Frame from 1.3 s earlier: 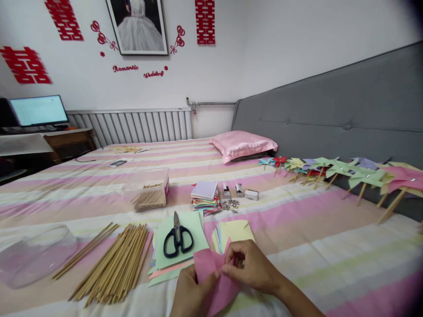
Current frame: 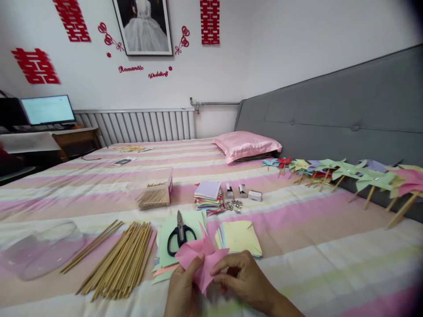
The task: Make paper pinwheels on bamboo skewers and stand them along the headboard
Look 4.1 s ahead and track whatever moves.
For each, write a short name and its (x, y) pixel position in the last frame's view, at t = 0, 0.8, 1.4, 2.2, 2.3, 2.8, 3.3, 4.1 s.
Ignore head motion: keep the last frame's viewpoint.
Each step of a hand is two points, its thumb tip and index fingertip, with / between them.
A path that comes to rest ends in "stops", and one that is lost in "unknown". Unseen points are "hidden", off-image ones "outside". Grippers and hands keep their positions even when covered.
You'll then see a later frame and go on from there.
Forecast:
pink paper pinwheel: (203, 259) (209, 254) (213, 255) (215, 259) (215, 259) (214, 270) (214, 273) (220, 282)
left hand: (206, 253)/(209, 253) (215, 255)/(213, 252) (217, 257)/(215, 261) (219, 260)/(218, 262) (220, 260)/(219, 262) (206, 251)/(206, 249) (214, 260)/(211, 257) (228, 283)/(223, 292)
right hand: (214, 278)/(211, 278) (216, 257)/(221, 264) (218, 257)/(221, 266) (218, 258)/(223, 238) (218, 257)/(223, 239) (221, 270)/(222, 250) (224, 274)/(222, 253) (229, 286)/(221, 260)

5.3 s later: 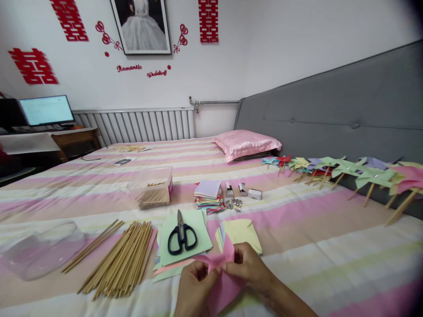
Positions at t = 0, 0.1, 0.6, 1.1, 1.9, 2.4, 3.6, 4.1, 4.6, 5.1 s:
pink paper pinwheel: (220, 271) (220, 270) (202, 259) (203, 258) (208, 254) (210, 253) (206, 259) stops
left hand: (226, 268)/(221, 274) (227, 269)/(220, 275) (204, 253)/(200, 258) (202, 255)/(200, 260) (210, 253)/(209, 258) (211, 256)/(212, 255) (206, 256)/(207, 259) (207, 256)/(205, 266) stops
right hand: (223, 267)/(230, 270) (223, 266)/(230, 270) (226, 249)/(227, 237) (211, 284)/(206, 281) (214, 257)/(219, 266) (214, 255)/(219, 265) (240, 217)/(236, 209) (245, 217)/(238, 215) (248, 217)/(243, 217) (252, 206)/(251, 206)

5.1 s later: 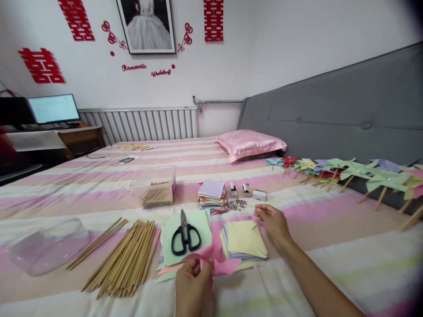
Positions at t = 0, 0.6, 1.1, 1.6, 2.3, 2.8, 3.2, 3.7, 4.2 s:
pink paper pinwheel: (213, 260) (214, 264) (217, 261) (218, 261) (219, 260) stops
silver thumbtack: (255, 210) (241, 232) (220, 264) (221, 265) (222, 265) (224, 265) (223, 264) hidden hidden
left hand: (215, 257)/(211, 266) (221, 262)/(212, 273) (220, 262)/(208, 273) (220, 261)/(210, 272) (223, 261)/(210, 276) (227, 263)/(216, 280) (227, 263)/(220, 274) (225, 264)/(218, 277) (223, 263)/(219, 273)
right hand: (258, 208)/(256, 207) (224, 264)/(221, 270) (226, 264)/(221, 266) (227, 266)/(224, 273) (226, 264)/(226, 273) (228, 263)/(230, 273) (230, 264)/(232, 241) (226, 264)/(225, 265) (224, 263)/(223, 264)

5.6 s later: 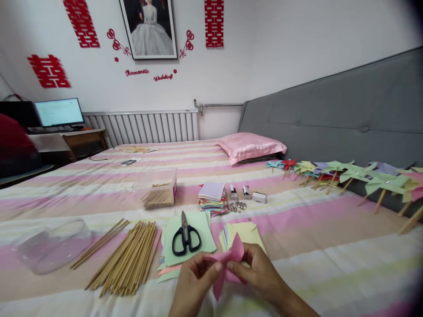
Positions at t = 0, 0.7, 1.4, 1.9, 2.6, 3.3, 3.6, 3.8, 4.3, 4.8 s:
pink paper pinwheel: (225, 262) (232, 261) (234, 258) (236, 271) (229, 274) stops
bamboo skewer: hidden hidden (158, 240) (212, 261) (209, 265) stops
left hand: (224, 265)/(221, 262) (156, 246)/(160, 253) (158, 246)/(158, 252) (216, 263)/(216, 267) (211, 263)/(212, 272) (212, 264)/(214, 274) stops
right hand: (227, 264)/(232, 268) (232, 264)/(235, 265) (235, 257)/(236, 259) (237, 271)/(237, 270) (239, 263)/(231, 267) (236, 265)/(230, 265) (236, 267)/(231, 267) (236, 266)/(231, 267) stops

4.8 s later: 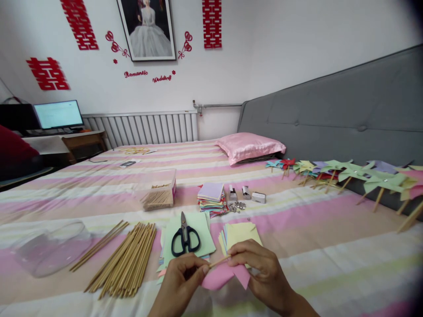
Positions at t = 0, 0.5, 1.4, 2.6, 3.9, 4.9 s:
pink paper pinwheel: (227, 274) (226, 274) (228, 273) (242, 234) (226, 222) (240, 233)
silver thumbtack: hidden hidden hidden hidden (225, 222) (240, 232)
bamboo skewer: (209, 267) (208, 267) (210, 273) (229, 265) (223, 256) (230, 263)
left hand: (211, 265)/(214, 274) (211, 265)/(214, 275) (215, 269)/(217, 286) (234, 267)/(235, 274) (226, 258)/(230, 262) (233, 264)/(237, 272)
right hand: (237, 264)/(229, 266) (238, 264)/(229, 267) (238, 264)/(233, 266) (243, 234)/(241, 235) (244, 235)/(238, 238) (261, 221)/(258, 219)

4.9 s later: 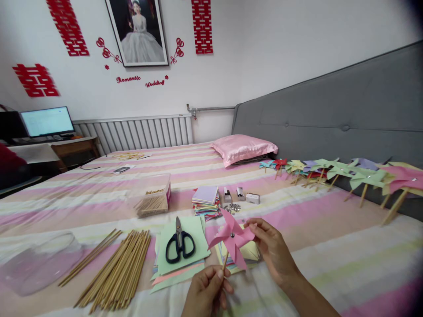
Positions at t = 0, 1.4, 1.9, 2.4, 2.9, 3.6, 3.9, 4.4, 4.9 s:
pink paper pinwheel: (233, 236) (228, 232) (230, 234) (222, 230) (233, 236) (231, 234) (234, 236) stops
silver thumbtack: (233, 235) (228, 232) (230, 233) (222, 229) (233, 235) (231, 234) (234, 235) hidden hidden
left hand: (226, 268)/(230, 276) (223, 267)/(227, 273) (224, 268)/(228, 276) (219, 264)/(223, 269) (226, 268)/(229, 276) (226, 268)/(229, 275) (232, 272)/(235, 278) stops
right hand: (252, 224)/(249, 222) (251, 224)/(246, 216) (250, 227)/(248, 229) (238, 236)/(236, 238) (256, 221)/(248, 213) (241, 234)/(236, 231) (235, 235)/(235, 241) (237, 236)/(238, 242) (236, 233)/(238, 239)

